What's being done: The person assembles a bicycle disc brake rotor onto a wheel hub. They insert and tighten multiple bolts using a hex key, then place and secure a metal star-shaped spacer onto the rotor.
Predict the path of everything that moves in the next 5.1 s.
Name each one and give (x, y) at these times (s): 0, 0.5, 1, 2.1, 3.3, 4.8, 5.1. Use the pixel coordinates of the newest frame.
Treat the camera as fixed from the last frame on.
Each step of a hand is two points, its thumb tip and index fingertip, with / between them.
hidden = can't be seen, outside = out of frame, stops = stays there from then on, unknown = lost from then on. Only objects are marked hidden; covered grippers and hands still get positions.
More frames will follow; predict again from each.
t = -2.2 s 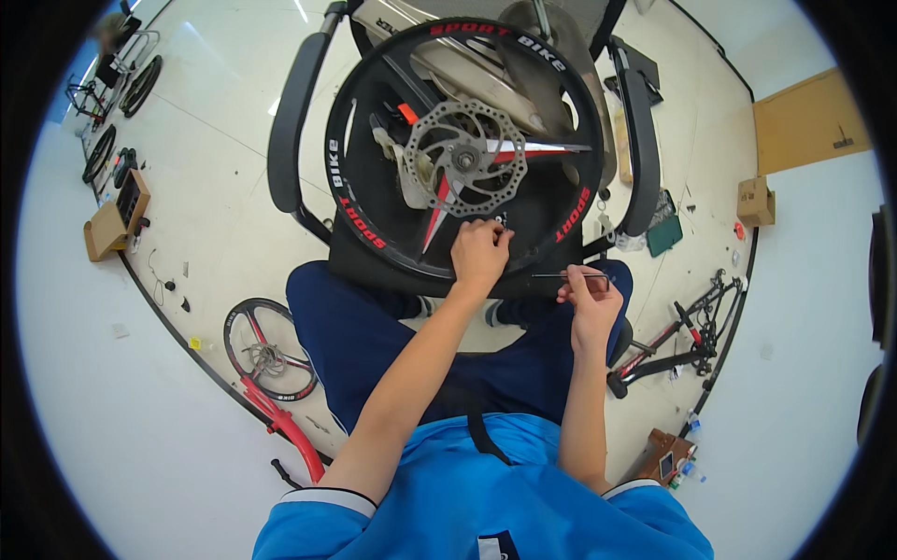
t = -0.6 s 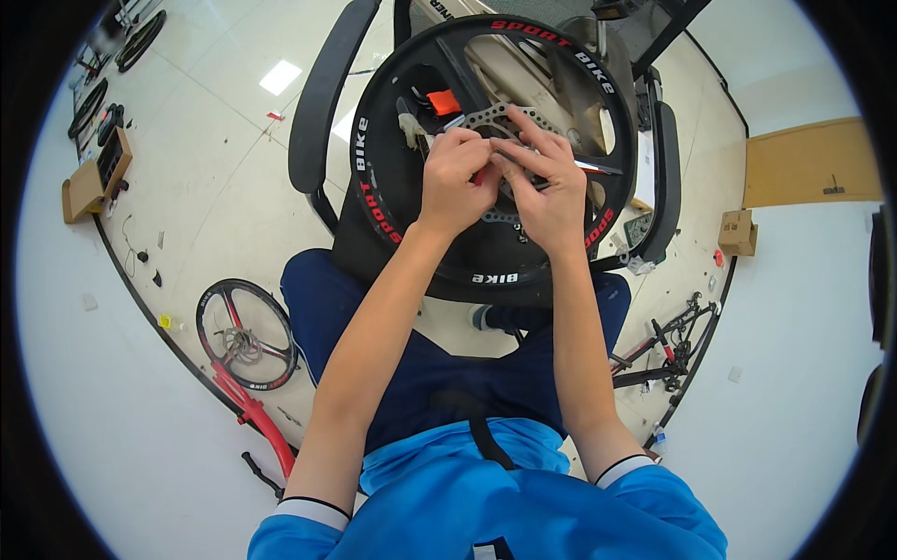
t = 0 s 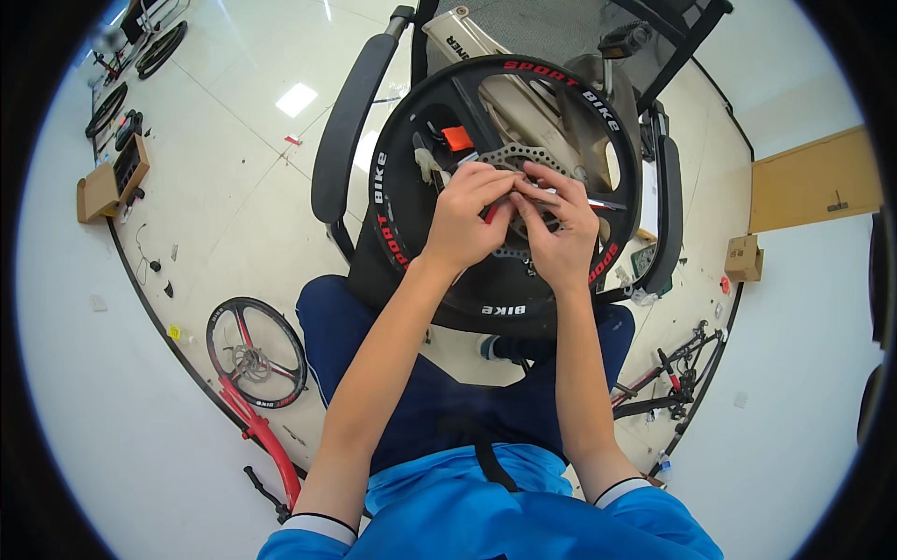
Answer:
silver disc brake rotor: (521, 200) (520, 198) (519, 198) (515, 198) (507, 191) (495, 188) (495, 188)
black hex key: (538, 195) (546, 193) (544, 197) (529, 211) (551, 302) (545, 245) (544, 254)
left hand: (508, 197)/(517, 180) (513, 191)/(514, 178) (509, 191)/(510, 182) (501, 194)/(501, 184) (502, 186)/(486, 182) (494, 302)/(493, 293) (435, 333)/(433, 329)
right hand: (517, 198)/(519, 180) (524, 190)/(528, 180) (519, 193)/(526, 181) (520, 214)/(519, 192) (540, 303)/(535, 298) (541, 242)/(544, 237) (539, 242)/(545, 239)

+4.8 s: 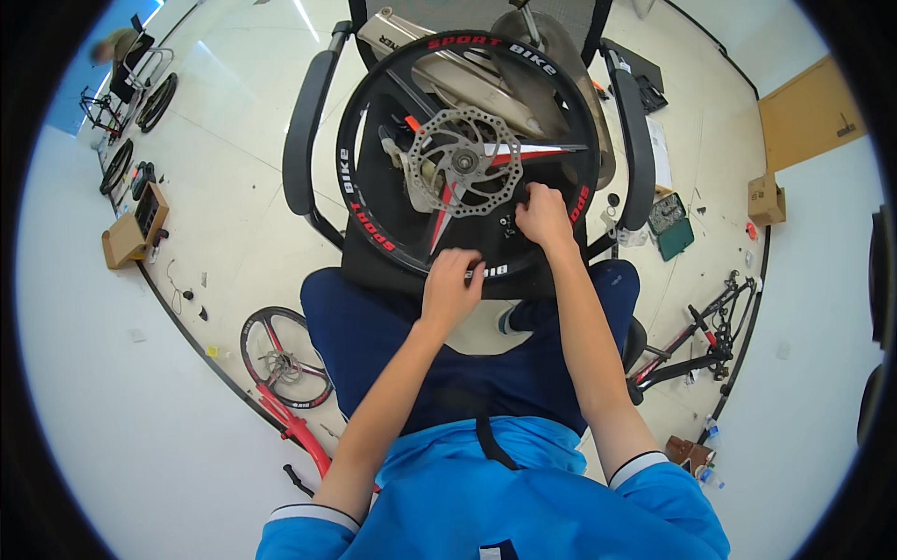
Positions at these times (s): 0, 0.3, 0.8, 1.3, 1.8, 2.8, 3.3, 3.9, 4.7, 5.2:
black hex key: (524, 207) (520, 214) (512, 228) stops
left hand: (480, 270)/(476, 261) (426, 307)/(424, 303) (421, 161)/(414, 163) (379, 154)/(394, 136) (426, 159)/(414, 150) (430, 145)/(424, 136) stops
right hand: (521, 205)/(525, 200) (519, 205)/(527, 202) (515, 158)/(524, 156) (557, 179)/(547, 150) (513, 165)/(516, 157) (514, 178)/(516, 176) (513, 175)/(516, 175) (513, 176)/(516, 177) (524, 211)/(522, 209) (508, 239)/(507, 231)

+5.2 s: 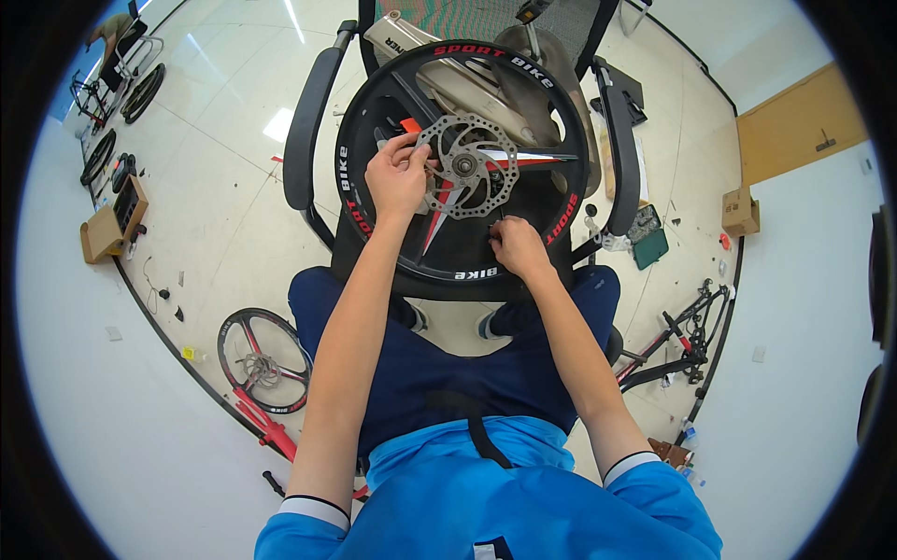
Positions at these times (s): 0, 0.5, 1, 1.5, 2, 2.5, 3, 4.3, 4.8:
small black bolt: hidden hidden hidden hidden (493, 238) (487, 242) (486, 159) stops

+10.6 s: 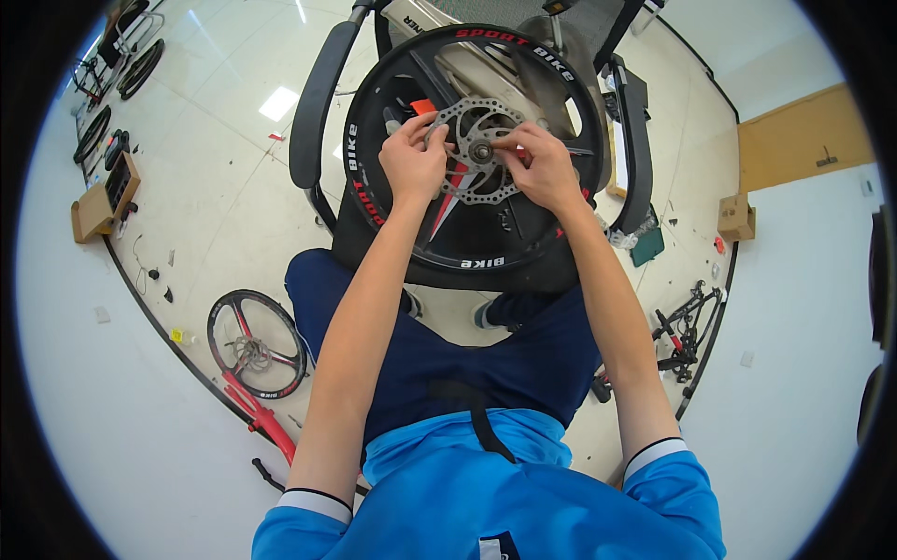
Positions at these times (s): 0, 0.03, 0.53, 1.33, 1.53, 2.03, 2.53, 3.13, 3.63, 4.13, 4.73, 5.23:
small black bolt: hidden hidden hidden (505, 221) (510, 231) (500, 138) (486, 140) stops
right hand: (498, 151)/(498, 141) (499, 150)/(499, 140) (498, 149)/(505, 145) (508, 229)/(505, 223) (514, 235)/(510, 228) (506, 144)/(505, 131) (494, 144)/(490, 132) (492, 146)/(490, 134) (493, 148)/(495, 140) (491, 144)/(491, 136) (489, 146)/(491, 138) (497, 148)/(489, 136)

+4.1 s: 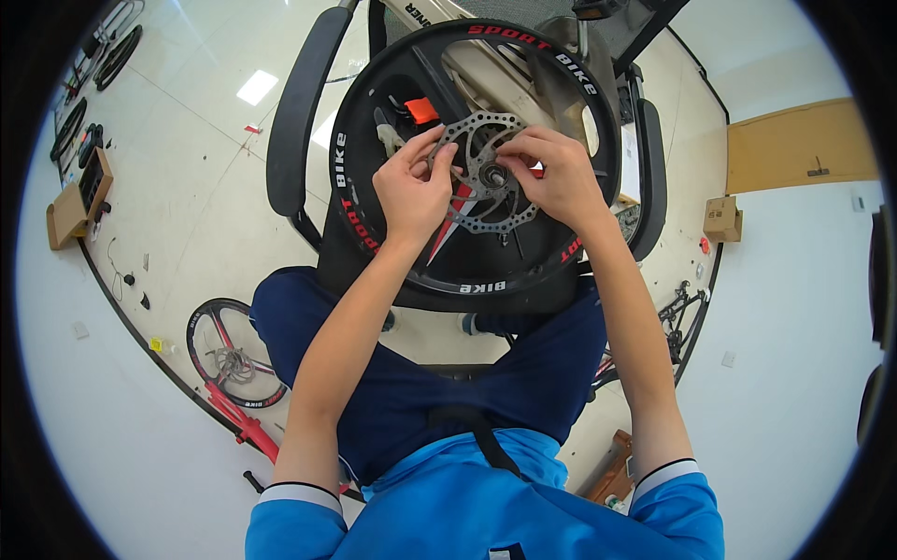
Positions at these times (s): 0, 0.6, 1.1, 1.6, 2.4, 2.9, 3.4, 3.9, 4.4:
black hex key: (519, 246) (519, 246) (519, 246) (519, 246) (519, 246) (519, 246) (527, 244) (535, 241) (544, 239)
left hand: (453, 145)/(445, 130) (454, 145)/(446, 130) (453, 144)/(445, 129) (453, 145)/(445, 130) (452, 146)/(444, 129) (449, 142)/(442, 133) (433, 140)/(417, 130) (471, 192)/(457, 171) (453, 249)/(448, 240)
right hand: (503, 162)/(504, 153) (500, 164)/(503, 154) (508, 165)/(501, 152) (505, 161)/(507, 153) (498, 164)/(508, 156) (565, 170)/(566, 176) (493, 233)/(503, 223) (490, 218)/(493, 227) (529, 225)/(527, 232)

